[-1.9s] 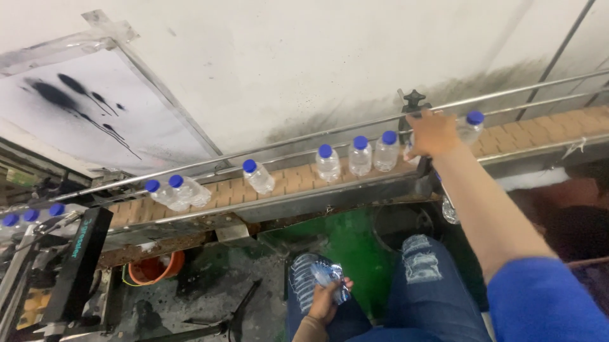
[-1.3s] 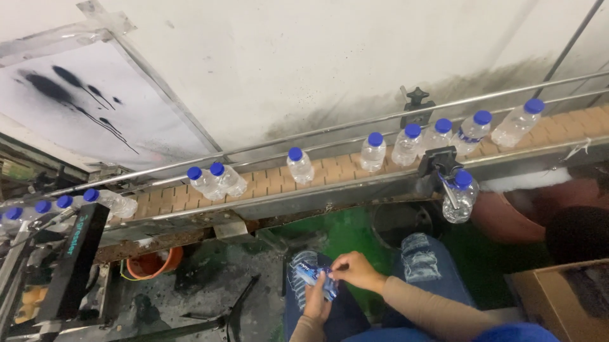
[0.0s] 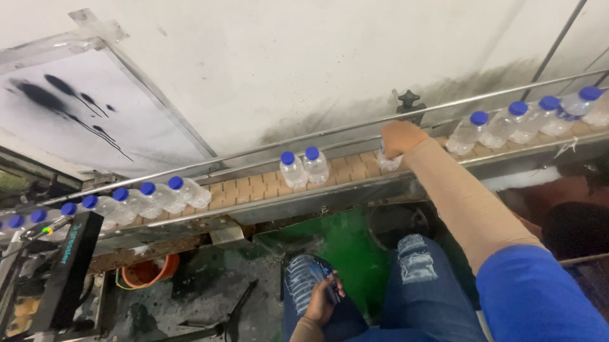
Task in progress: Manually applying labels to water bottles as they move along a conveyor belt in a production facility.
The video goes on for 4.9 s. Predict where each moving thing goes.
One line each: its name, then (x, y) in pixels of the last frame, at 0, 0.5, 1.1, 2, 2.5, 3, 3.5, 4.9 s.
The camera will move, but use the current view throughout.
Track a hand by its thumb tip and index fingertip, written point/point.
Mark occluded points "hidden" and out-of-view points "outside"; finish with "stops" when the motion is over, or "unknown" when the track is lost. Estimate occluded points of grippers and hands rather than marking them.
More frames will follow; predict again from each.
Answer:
stack of blue labels: (325, 283) (327, 279) (323, 281) (324, 273) (333, 274) (334, 276) (328, 278) (338, 288)
blue sleeve label: (385, 149) (426, 144) (480, 138) hidden hidden hidden hidden hidden
blue sleeve label: hidden hidden hidden (332, 150) (361, 150) (403, 153) (449, 139) (449, 139)
left hand: (333, 277)/(337, 272) (339, 281)/(341, 278) (336, 277)/(334, 271) (339, 272)/(340, 284) (343, 280)/(348, 271) (346, 280)/(346, 275) (340, 273)/(335, 267) (351, 293)/(352, 285)
right hand: (389, 153)/(393, 150) (424, 147)/(434, 143) (335, 284)/(334, 275) (328, 156)/(331, 152) (361, 157)/(353, 133) (404, 160)/(404, 135) (335, 270)/(334, 252) (379, 166)/(374, 129)

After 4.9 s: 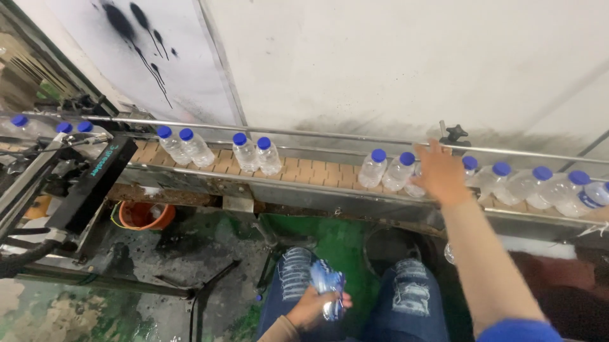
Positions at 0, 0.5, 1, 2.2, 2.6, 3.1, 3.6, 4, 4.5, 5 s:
stack of blue labels: (328, 284) (305, 266) (311, 275) (314, 256) (298, 251) (306, 240) (317, 265) (308, 260) (326, 275) (326, 270)
clear water bottle with blue cap: (245, 153) (245, 153) (245, 153) (352, 226) (347, 263) (348, 230) (366, 172) (399, 171) stops
blue sleeve label: (419, 174) (471, 179) (471, 179) (471, 179) hidden hidden hidden hidden hidden hidden
blue sleeve label: hidden hidden (332, 150) (516, 172) (516, 172) (516, 172) (516, 172) (516, 172) (516, 172) hidden
blue sleeve label: hidden hidden hidden hidden hidden hidden hidden hidden (397, 151) (426, 175)
left hand: (339, 293)/(342, 286) (316, 262)/(317, 257) (319, 269)/(325, 274) (315, 240)/(323, 258) (321, 250)/(309, 248) (324, 240)/(324, 238) (328, 272)/(332, 260) (322, 257)/(323, 253) (332, 267)/(341, 277) (339, 276)/(344, 274)
right hand: (409, 182)/(415, 146) (321, 264)/(325, 265) (337, 157)/(338, 157) (357, 229)/(376, 228) (372, 251)/(373, 258) (367, 207)/(366, 215) (350, 159)/(373, 145) (325, 265)/(329, 264) (397, 160)/(402, 154) (421, 188)/(420, 151)

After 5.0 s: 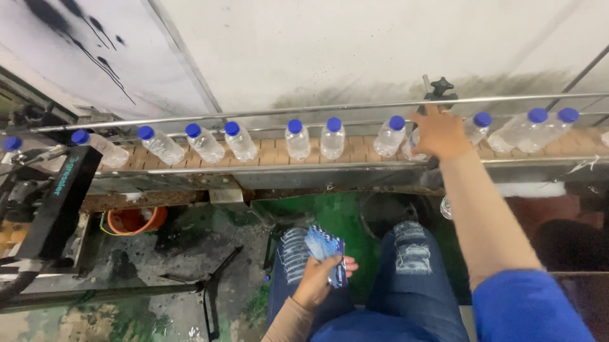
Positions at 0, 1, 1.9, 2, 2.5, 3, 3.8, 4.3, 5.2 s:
stack of blue labels: (326, 251) (353, 286) (301, 250) (303, 252) (313, 254) (318, 254) (303, 253) (319, 253) (293, 250)
blue sleeve label: (415, 139) (579, 133) (579, 133) (579, 133) hidden hidden hidden hidden hidden
blue sleeve label: hidden (374, 128) (445, 138) (445, 138) (445, 138) (445, 138) hidden hidden hidden
blue sleeve label: hidden hidden (317, 246) (314, 243) (330, 121) (370, 143) (445, 132) stops
blue sleeve label: hidden hidden hidden hidden hidden hidden (301, 141) (327, 133) (454, 127)
left hand: (340, 255)/(344, 251) (365, 308)/(372, 308) (316, 250)/(314, 241) (320, 244)/(323, 244) (329, 257)/(332, 250) (332, 257)/(333, 257) (316, 249)/(323, 251) (329, 259)/(335, 246) (309, 246)/(307, 241)
right hand: (411, 153)/(406, 114) (372, 133)/(372, 114) (320, 255)/(325, 253) (327, 250)/(322, 249) (338, 129)/(336, 109) (372, 152)/(371, 119) (307, 143)/(303, 146) (341, 144)/(336, 129) (315, 233)/(313, 235)

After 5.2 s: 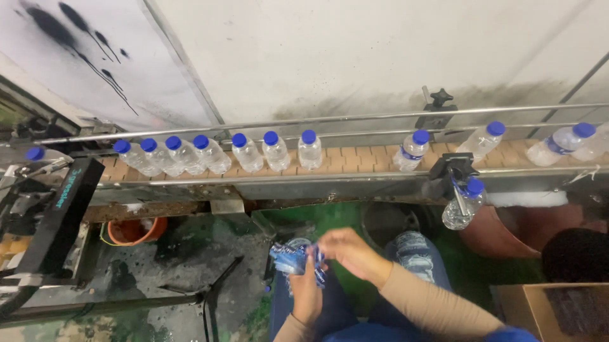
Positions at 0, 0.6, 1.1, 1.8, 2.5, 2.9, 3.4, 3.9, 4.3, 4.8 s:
stack of blue labels: (296, 261) (320, 272) (310, 265) (345, 280) (337, 280) (312, 260) (321, 265) (327, 265) (301, 259) (285, 268)
blue sleeve label: (317, 253) (313, 146) (373, 144) (515, 139) (515, 139) (515, 139) (515, 139) (515, 139) hidden hidden
blue sleeve label: hidden hidden hidden (362, 136) (407, 149) (543, 142) stops
blue sleeve label: hidden hidden hidden hidden hidden (345, 252) (413, 129) (430, 143) (494, 138) (494, 138)
left hand: (312, 257)/(310, 251) (327, 274)/(329, 257) (329, 267)/(321, 260) (362, 300)/(366, 287) (348, 284)/(353, 273) (328, 258)/(325, 252) (334, 262)/(338, 274) (336, 270)/(340, 257) (322, 256)/(311, 246) (297, 259)/(295, 251)
right hand: (318, 245)/(317, 246) (323, 150)/(310, 133) (331, 170)/(331, 144) (349, 150)/(346, 148) (388, 170)/(385, 123) (337, 264)/(340, 263) (392, 138)/(397, 134) (416, 159)/(421, 128) (324, 260)/(318, 238) (298, 265)/(295, 247)

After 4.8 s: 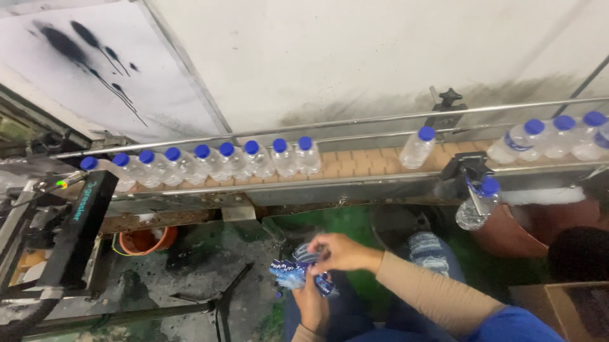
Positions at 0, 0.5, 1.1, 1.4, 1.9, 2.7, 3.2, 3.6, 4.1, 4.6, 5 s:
stack of blue labels: (299, 276) (324, 290) (328, 317) (330, 303) (349, 284) (341, 273) (347, 271) (351, 271) (344, 267) (333, 262) (340, 263)
blue sleeve label: (319, 255) (293, 164) (340, 154) (380, 143) (437, 162) (537, 181) (537, 181) (537, 181) hidden hidden hidden
blue sleeve label: hidden hidden hidden hidden hidden (366, 272) (478, 143) (489, 150) (550, 173) (550, 173) hidden
blue sleeve label: hidden hidden hidden hidden hidden hidden hidden hidden hidden (347, 243) (351, 137)
left hand: (310, 266)/(307, 259) (332, 283)/(332, 278) (333, 316)/(342, 297) (335, 307)/(342, 290) (363, 288)/(363, 286) (349, 267)/(354, 262) (355, 266)/(363, 276) (361, 279)/(365, 267) (361, 267)/(353, 257) (340, 260)/(347, 257) (352, 263)/(358, 265)
right hand: (312, 273)/(308, 255) (323, 168)/(321, 171) (370, 152)/(359, 149) (384, 145)/(377, 130) (417, 167)/(426, 154) (353, 270)/(359, 273) (456, 129)/(466, 126) (481, 147)/(478, 128) (405, 208)/(404, 205) (346, 232)/(343, 236) (344, 139)/(345, 130)

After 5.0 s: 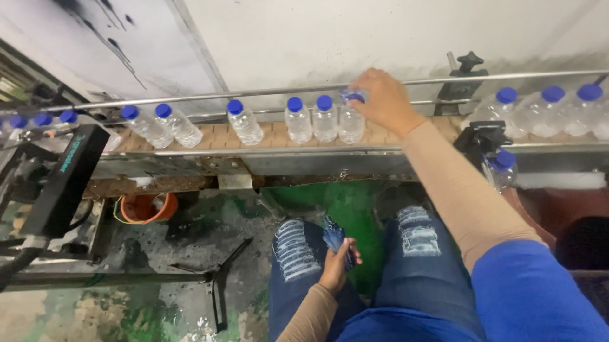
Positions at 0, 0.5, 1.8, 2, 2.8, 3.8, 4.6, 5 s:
stack of blue labels: (336, 238) (346, 242) (339, 241) (339, 241) (373, 283) (351, 260) (341, 254) (344, 252)
blue sleeve label: (353, 96) (392, 127) (524, 118) (524, 118) hidden hidden hidden hidden
blue sleeve label: hidden hidden (388, 96) (405, 95) (471, 114) (471, 114) hidden hidden
blue sleeve label: hidden hidden hidden hidden hidden hidden (355, 247) (352, 97)
left hand: (348, 239)/(354, 242) (358, 249)/(360, 242) (353, 246)/(357, 255) (354, 247)/(359, 256) (388, 307)/(390, 301) (367, 255)/(362, 247) (355, 243)/(354, 244) (349, 240)/(354, 253)
right hand: (346, 102)/(348, 93) (388, 142)/(380, 98) (380, 106)/(372, 88) (401, 101)/(395, 90) (364, 214)/(356, 193) (359, 256)/(361, 245) (360, 241)/(359, 247) (345, 109)/(346, 105)

